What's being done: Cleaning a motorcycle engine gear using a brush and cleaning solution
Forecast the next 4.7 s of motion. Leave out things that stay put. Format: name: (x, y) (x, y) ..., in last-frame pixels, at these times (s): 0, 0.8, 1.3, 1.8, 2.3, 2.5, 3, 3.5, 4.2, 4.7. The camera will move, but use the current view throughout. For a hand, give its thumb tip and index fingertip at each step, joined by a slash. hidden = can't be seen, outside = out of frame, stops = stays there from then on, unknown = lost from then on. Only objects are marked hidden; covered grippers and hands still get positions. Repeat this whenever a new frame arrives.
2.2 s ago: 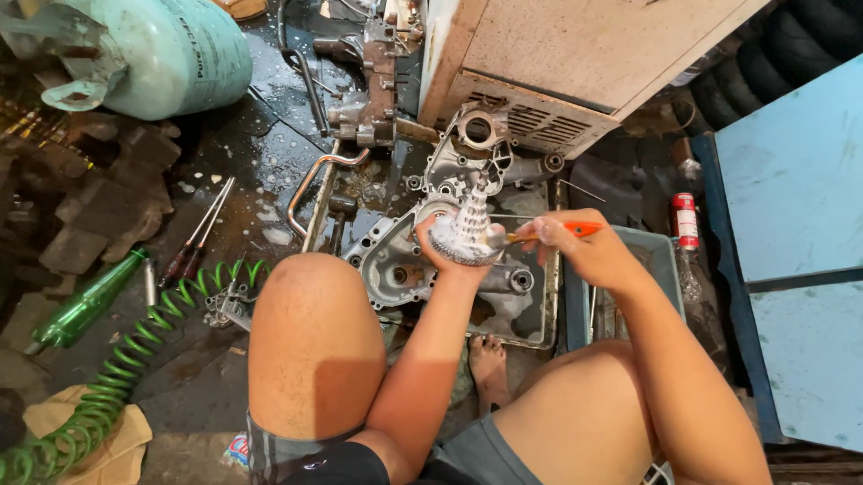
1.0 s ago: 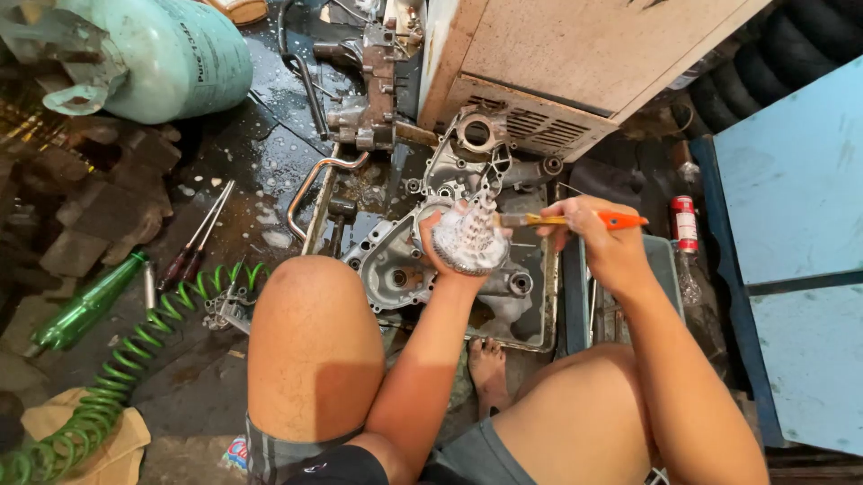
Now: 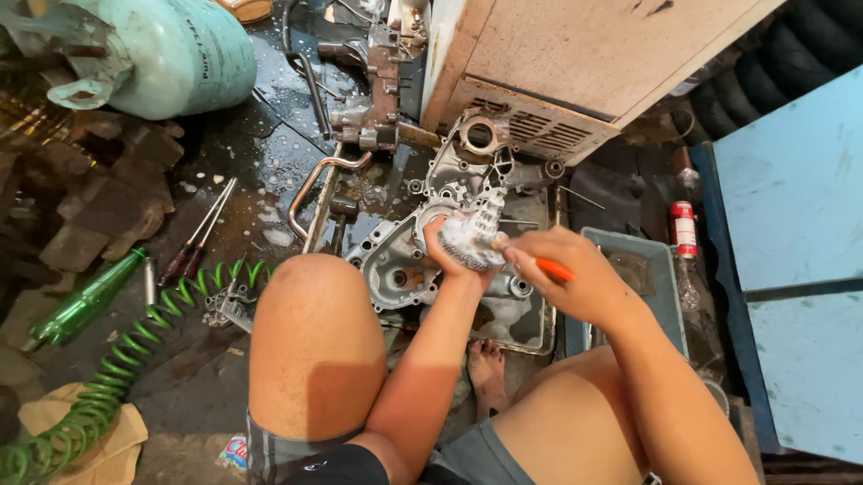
soapy metal gear shaft: (475, 234) (477, 237) (477, 240) (478, 238) (476, 238) (475, 238) (477, 241) (486, 251) (521, 239) (505, 245)
orange-handled paintbrush: (533, 261) (559, 242) (562, 231) (563, 239) (555, 234) (556, 245) (567, 226) (526, 220) (564, 213) (548, 213)
left hand: (434, 216)/(459, 214) (436, 218)/(459, 221) (436, 219)/(459, 220) (436, 217)/(460, 218) (434, 216)/(460, 215) (435, 214)/(460, 212) (435, 214)/(459, 215) (451, 220)/(472, 222) (470, 219)/(516, 197) (464, 218)/(493, 211)
right hand: (516, 257)/(505, 256) (547, 234)/(538, 258) (560, 218)/(538, 230) (549, 228)/(548, 261) (552, 228)/(543, 253) (547, 237)/(541, 262) (573, 206)/(552, 217) (509, 218)/(530, 242) (560, 201)/(568, 226) (539, 212)/(562, 231)

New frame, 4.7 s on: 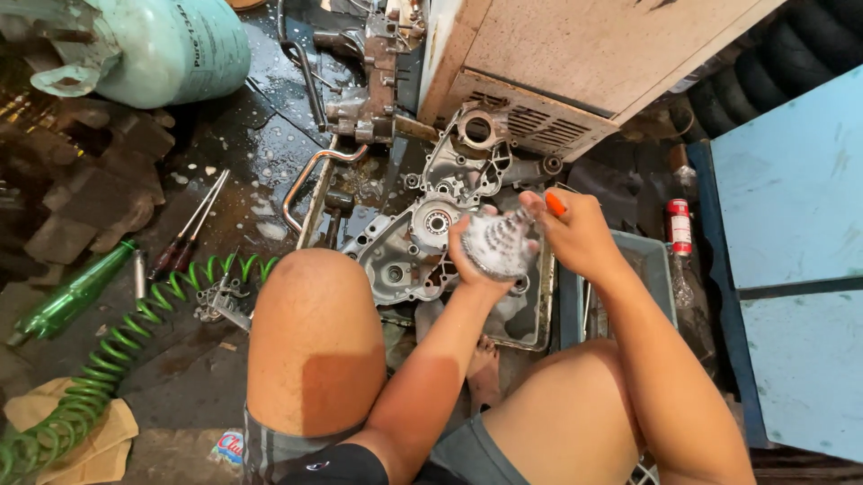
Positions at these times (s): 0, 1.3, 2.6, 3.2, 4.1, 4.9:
soapy metal gear shaft: (500, 241) (470, 228) (473, 230) stops
orange-handled paintbrush: (543, 209) (547, 233) (553, 223) (544, 243) (557, 231) (539, 249)
left hand: (458, 214)/(488, 207) (428, 211)/(451, 210) (430, 212)/(454, 205) (430, 211)/(457, 205) (440, 207)/(455, 207) (438, 211)/(451, 215)
right hand: (535, 208)/(558, 228) (536, 234)/(526, 242) (544, 212)/(530, 233) (533, 233)/(525, 258) (536, 223)/(534, 246) (522, 242)/(515, 261)

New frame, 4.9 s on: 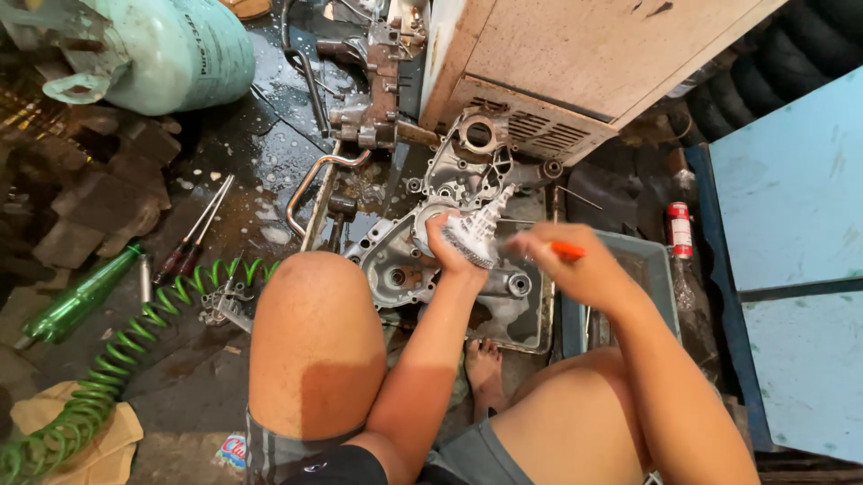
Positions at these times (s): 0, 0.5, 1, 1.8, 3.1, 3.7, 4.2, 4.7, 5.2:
soapy metal gear shaft: (477, 232) (482, 235) (488, 245) (517, 254) (477, 238) (475, 231) (480, 235) stops
orange-handled paintbrush: (539, 248) (577, 214) (537, 224) (555, 226) (545, 254) (563, 219) (559, 224) (546, 243) (539, 247)
left hand: (439, 213)/(452, 217) (441, 209)/(462, 206) (450, 214)/(482, 203) (473, 216)/(511, 207) (444, 207)/(472, 215) (436, 205)/(465, 215) (433, 209)/(459, 216) (433, 213)/(454, 222) (432, 211)/(453, 221)
right hand: (523, 241)/(515, 260) (565, 207)/(544, 202) (529, 209)/(540, 238) (550, 206)/(564, 231) (540, 247)/(528, 269) (558, 216)/(546, 241) (547, 221)/(534, 226) (528, 239)/(528, 243) (528, 245)/(521, 259)

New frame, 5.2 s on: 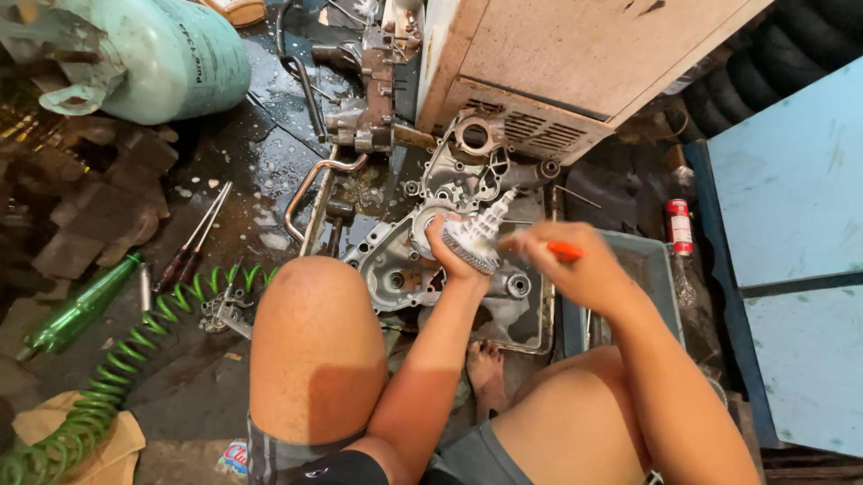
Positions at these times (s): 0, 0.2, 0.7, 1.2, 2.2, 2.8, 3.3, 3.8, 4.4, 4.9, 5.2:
soapy metal gear shaft: (479, 236) (473, 233) (468, 238) (480, 245) (480, 241) (471, 241) (474, 242) (479, 260) (434, 240) (431, 232) (430, 225)
orange-handled paintbrush: (537, 247) (529, 256) (538, 253) (541, 250) (525, 253) (531, 245) (561, 228) (524, 195) (470, 175) (468, 190) (487, 220)
left hand: (429, 212)/(451, 222) (425, 213)/(450, 222) (430, 211)/(455, 215) (431, 214)/(458, 215) (439, 219)/(467, 214) (436, 212)/(468, 208) (434, 213)/(470, 210) (448, 219)/(488, 216) (410, 201)/(445, 203) (406, 203)/(430, 205) (403, 203)/(429, 204)
right hand: (526, 244)/(518, 258) (516, 249)/(509, 270) (523, 245)/(514, 271) (532, 244)/(533, 268) (507, 251)/(508, 273) (521, 245)/(526, 253) (549, 215)/(539, 236) (508, 182)/(514, 211) (458, 172)/(461, 188) (463, 188)/(464, 198) (474, 219)/(477, 234)

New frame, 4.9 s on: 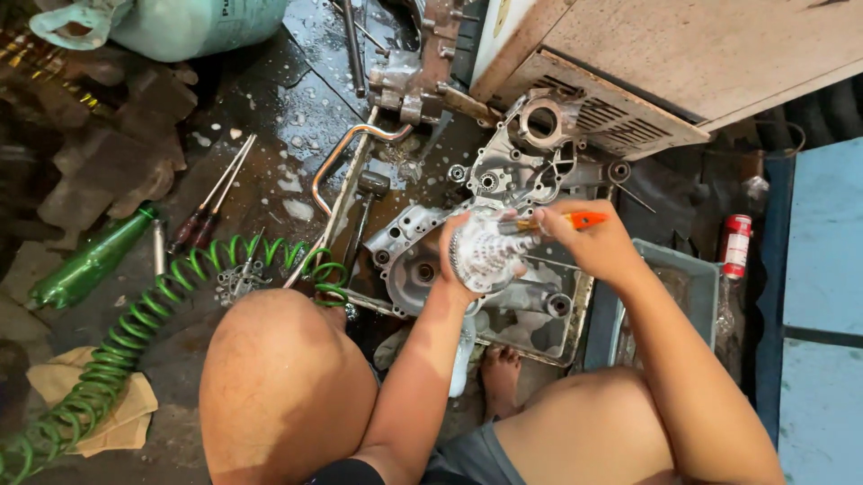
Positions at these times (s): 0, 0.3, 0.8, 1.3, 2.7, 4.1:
soapy metal gear shaft: (488, 252) (488, 243) (535, 256) (553, 261) (539, 256) (540, 256)
orange-handled paintbrush: (550, 222) (570, 270) (629, 305) (619, 325) (637, 307) (675, 285)
left hand: (464, 212)/(492, 220) (461, 211)/(490, 216) (494, 227)/(520, 228) (513, 226)/(533, 233) (503, 215)/(526, 233) (501, 217)/(530, 229)
right hand: (544, 218)/(542, 231) (554, 266)/(553, 284) (617, 299)/(604, 312) (600, 318)/(591, 329) (614, 295)/(612, 299) (668, 280)/(636, 267)

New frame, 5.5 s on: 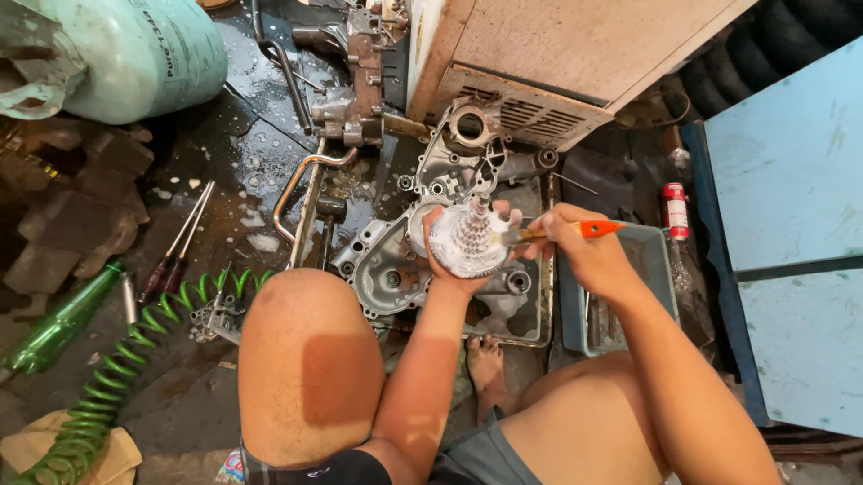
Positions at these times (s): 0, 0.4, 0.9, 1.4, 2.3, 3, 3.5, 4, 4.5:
soapy metal gear shaft: (471, 236) (476, 242) (490, 251) (486, 237) (478, 230) (470, 231) stops
orange-handled paintbrush: (561, 232) (571, 206) (572, 194) (606, 198) (500, 245) (533, 233) (541, 226) (553, 223) (555, 233)
left hand: (437, 203)/(480, 201) (449, 204)/(488, 207) (464, 207)/(498, 218) (446, 209)/(470, 214) (434, 221)/(449, 216) (427, 208)/(450, 210) (421, 216)/(448, 215) (424, 212)/(452, 212) (423, 207)/(450, 208)
right hand: (543, 222)/(528, 234) (563, 189)/(543, 204) (565, 172)/(555, 191) (584, 184)/(591, 199) (484, 245)/(485, 252) (515, 231)/(512, 228) (531, 223)/(521, 232) (541, 221)/(525, 221) (531, 221)/(512, 228)

